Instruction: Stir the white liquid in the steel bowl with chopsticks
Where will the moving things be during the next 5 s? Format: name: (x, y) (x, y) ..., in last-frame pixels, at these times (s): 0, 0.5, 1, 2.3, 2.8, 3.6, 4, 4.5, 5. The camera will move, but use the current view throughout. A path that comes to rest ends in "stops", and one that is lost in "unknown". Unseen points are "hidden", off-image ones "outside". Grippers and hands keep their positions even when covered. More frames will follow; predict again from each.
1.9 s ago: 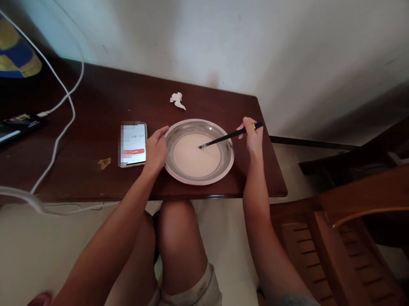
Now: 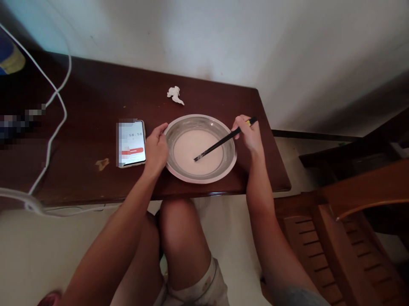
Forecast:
pair of black chopsticks: (226, 139) (226, 129) (235, 134) (229, 130) (228, 137) (222, 137) (224, 132) (232, 136) (222, 136)

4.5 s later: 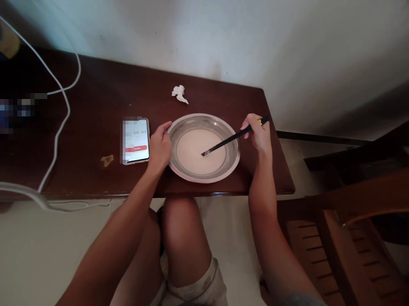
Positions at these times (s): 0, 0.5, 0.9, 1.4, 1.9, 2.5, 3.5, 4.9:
pair of black chopsticks: (235, 136) (225, 136) (228, 134) (230, 136) (223, 133) (230, 138) (235, 134) (235, 133)

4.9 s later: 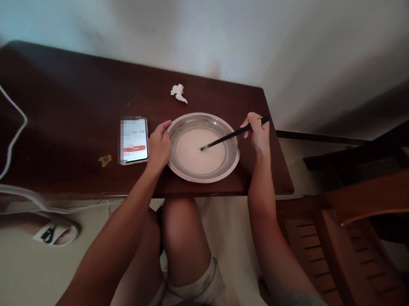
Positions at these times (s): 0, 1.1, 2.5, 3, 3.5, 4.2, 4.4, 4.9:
pair of black chopsticks: (235, 133) (236, 134) (234, 131) (228, 137) (228, 130) (227, 132) (232, 136) (225, 134)

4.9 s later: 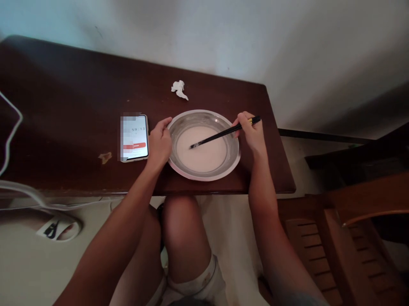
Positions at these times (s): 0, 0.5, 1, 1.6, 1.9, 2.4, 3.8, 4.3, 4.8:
pair of black chopsticks: (226, 133) (238, 129) (229, 135) (236, 131) (232, 129) (235, 133) (237, 131) (225, 133) (234, 129)

